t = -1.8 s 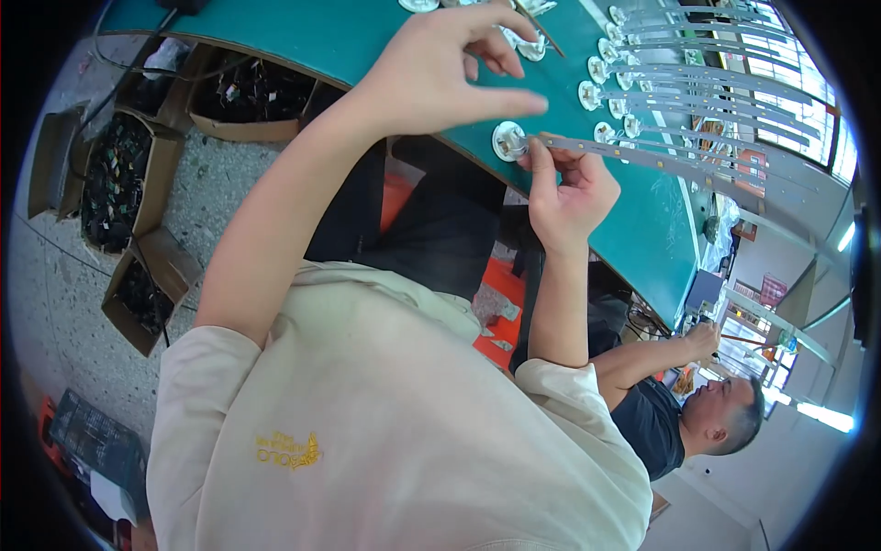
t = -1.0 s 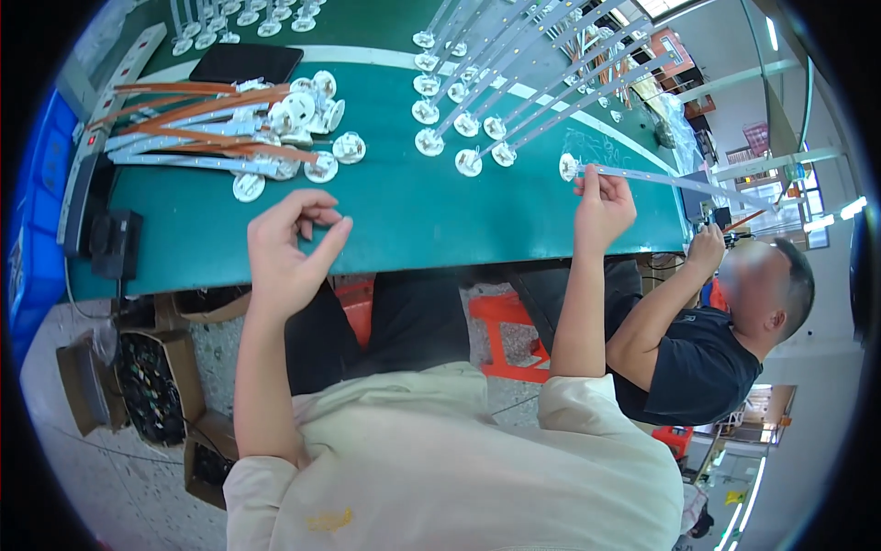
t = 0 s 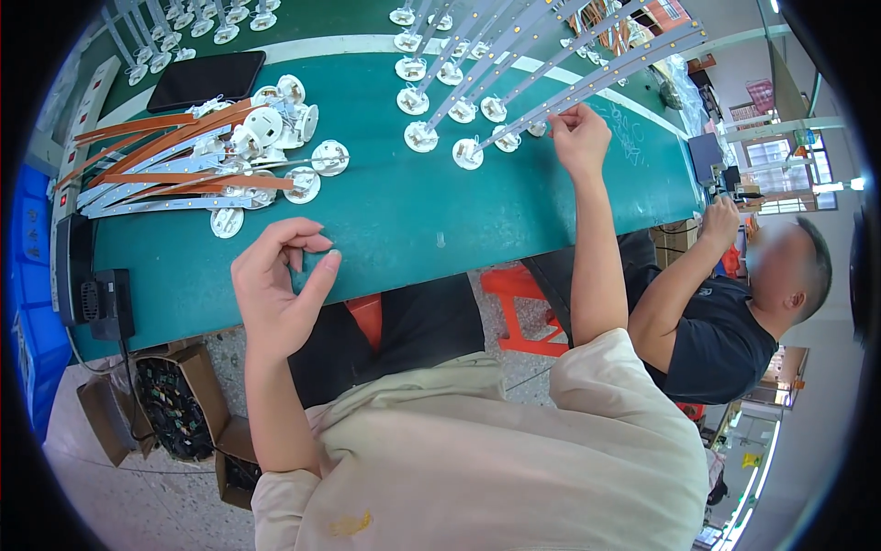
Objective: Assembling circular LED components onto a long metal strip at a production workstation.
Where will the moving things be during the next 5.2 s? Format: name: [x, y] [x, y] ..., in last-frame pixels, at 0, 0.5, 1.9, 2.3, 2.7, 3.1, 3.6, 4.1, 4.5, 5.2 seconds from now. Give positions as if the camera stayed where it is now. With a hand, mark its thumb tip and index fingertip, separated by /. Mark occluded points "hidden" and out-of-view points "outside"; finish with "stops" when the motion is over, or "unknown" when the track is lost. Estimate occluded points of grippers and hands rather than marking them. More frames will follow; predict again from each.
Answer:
LED strip with round white base: [227, 171] [227, 171] [227, 171] [210, 155] [336, 54] [543, 97] [570, 165] [537, 155] [568, 196] [553, 176]
left hand: [331, 257]/[315, 226] [331, 249]/[316, 225] [349, 253]/[331, 233] [351, 252]/[334, 232] [358, 250]/[335, 228] [401, 240]/[377, 209] [413, 244]/[418, 207] [426, 249]/[424, 226] [431, 243]/[421, 221] [413, 247]/[414, 215]
right hand: [552, 115]/[557, 116] [550, 120]/[562, 117] [286, 163]/[286, 152] [295, 149]/[289, 133] [342, 149]/[347, 138] [419, 203]/[421, 196] [455, 218]/[457, 207] [450, 210]/[457, 198] [450, 225]/[449, 210] [433, 223]/[439, 209]

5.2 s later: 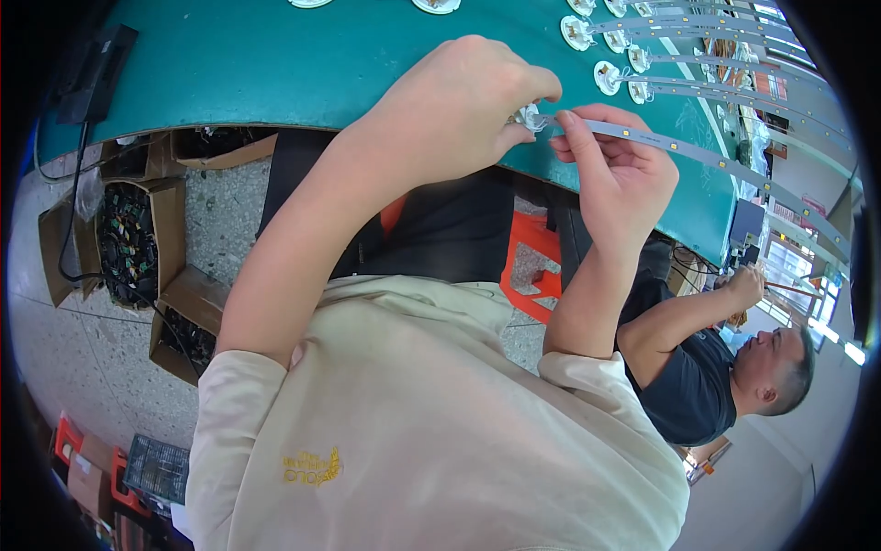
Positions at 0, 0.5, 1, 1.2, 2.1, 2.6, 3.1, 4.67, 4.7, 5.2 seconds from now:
LED strip with round white base: [681, 149] [679, 158] [665, 153] [663, 157] [669, 114] [677, 107] [689, 96] [698, 128] [703, 131] [740, 160]
left hand: [520, 130]/[543, 97] [520, 130]/[539, 99] [519, 129]/[536, 100] [520, 128]/[535, 98] [524, 116]/[528, 90] [524, 120]/[518, 99] [521, 117]/[541, 90] [515, 108]/[534, 90] [518, 108]/[538, 87] [516, 120]/[523, 92]
right hand: [564, 116]/[574, 106] [553, 115]/[566, 104] [551, 120]/[578, 117] [552, 120]/[577, 121] [544, 112]/[563, 108] [542, 107]/[560, 107] [545, 105]/[562, 104] [542, 123]/[549, 107] [547, 124]/[553, 110] [676, 128]/[674, 131]

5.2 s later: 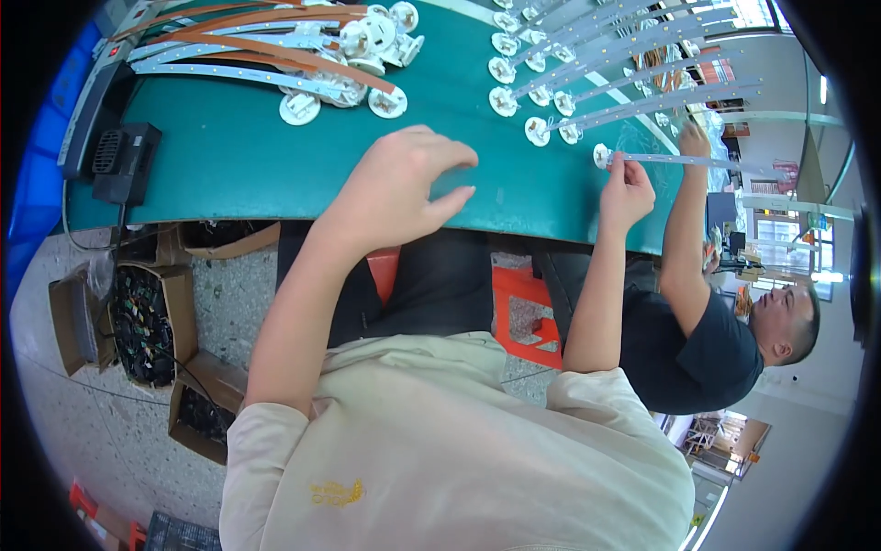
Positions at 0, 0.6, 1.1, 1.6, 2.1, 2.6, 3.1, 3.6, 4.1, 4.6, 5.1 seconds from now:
LED strip with round white base: [681, 160] [670, 140] hidden hidden hidden hidden hidden hidden hidden hidden hidden
LED strip with round white base: [289, 54] [289, 54] [278, 51] [382, 13] [576, 102] [573, 147] [562, 159] [559, 160] [562, 175] [566, 169] [572, 160]
left hand: [467, 189]/[469, 165] [469, 199]/[473, 174] [464, 198]/[476, 159] [474, 189]/[474, 182] [459, 175]/[471, 159] [455, 192]/[461, 174] [447, 200]/[462, 161] stops
right hand: [618, 154]/[619, 157] [588, 167]/[593, 171] [380, 86]/[384, 69] [441, 77]/[444, 71] [497, 158]/[498, 146] [487, 184]/[491, 173] [482, 181]/[490, 165] [482, 179]/[491, 165] [484, 186]/[494, 176] [483, 185]/[489, 173] [484, 182]/[489, 172]

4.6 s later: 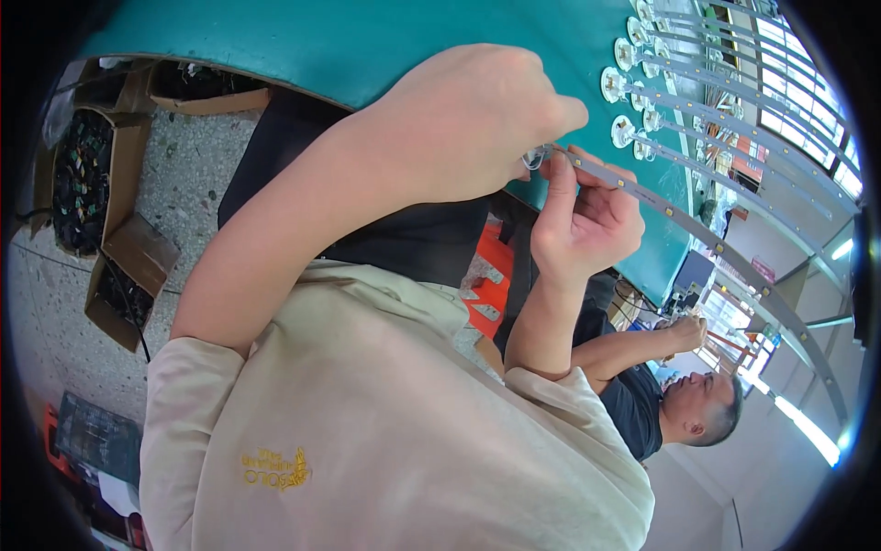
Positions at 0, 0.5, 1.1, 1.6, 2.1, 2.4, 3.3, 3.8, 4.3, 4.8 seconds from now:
LED strip with round white base: [688, 223] [692, 214] [701, 202] [752, 298] [729, 250] [728, 201] [763, 231] stops
left hand: [505, 154]/[550, 123] [507, 150]/[549, 121] [518, 185]/[592, 111] [509, 218]/[586, 113] [504, 199]/[556, 111] [504, 196]/[551, 112] [520, 181]/[556, 125] [538, 179]/[581, 120] [542, 182]/[573, 127] [538, 191]/[569, 135]
right hand: [554, 157]/[569, 149] [554, 154]/[567, 147] [557, 152]/[568, 144] [690, 258]/[692, 244] [673, 200]/[673, 200] [667, 168]/[667, 172] [653, 194]/[664, 201] outside outside outside

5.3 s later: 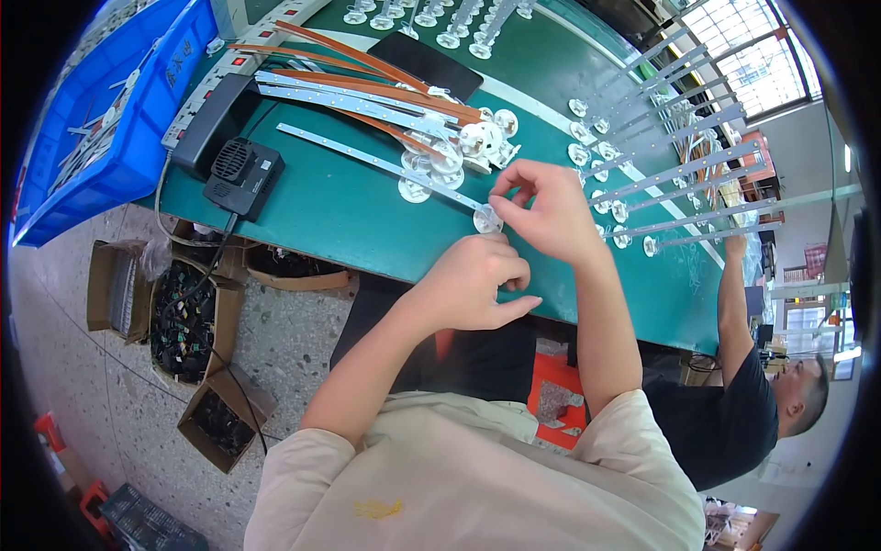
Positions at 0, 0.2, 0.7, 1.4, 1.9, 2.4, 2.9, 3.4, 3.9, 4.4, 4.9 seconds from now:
LED strip with round white base: [385, 165] [390, 167] [577, 156] [629, 223] [591, 224] [588, 238] [589, 254] [586, 254] [585, 251] [572, 251] [577, 256]
left hand: [529, 303]/[514, 286] [523, 304]/[499, 298] [535, 259]/[511, 227] [520, 282]/[539, 249] [518, 280]/[554, 231] [518, 271]/[521, 224] [520, 270]/[536, 218] [519, 270]/[531, 225] [521, 270]/[531, 229] [520, 263]/[529, 229] [509, 269]/[529, 231]
right hand: [499, 200]/[504, 194] [472, 209]/[478, 200] [521, 220]/[525, 216] [549, 257]/[549, 251] [535, 252]/[536, 249] [536, 251]/[541, 248] [552, 245]/[556, 247] [542, 250]/[548, 250] [541, 252]/[547, 252] [540, 252]/[549, 253] [546, 258]/[554, 261]

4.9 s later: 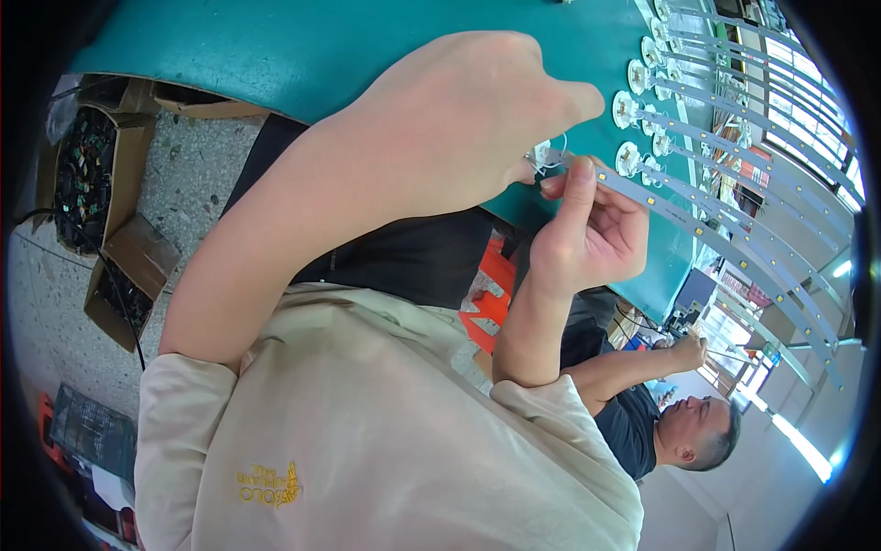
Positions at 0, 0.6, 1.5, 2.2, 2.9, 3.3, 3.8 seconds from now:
LED strip with round white base: [702, 231] [713, 220] [728, 243] [760, 397] [738, 241] stops
left hand: [510, 149]/[569, 107] [528, 158]/[542, 122] [509, 162]/[569, 112] [598, 154]/[607, 35] [565, 139]/[572, 78] [568, 147]/[575, 87] [545, 163]/[560, 111]
right hand: [580, 160]/[588, 169] [568, 153]/[580, 163] [562, 145]/[574, 152] [698, 284]/[695, 287] [666, 193]/[662, 196] [673, 234]/[673, 235] [660, 192]/[675, 201]

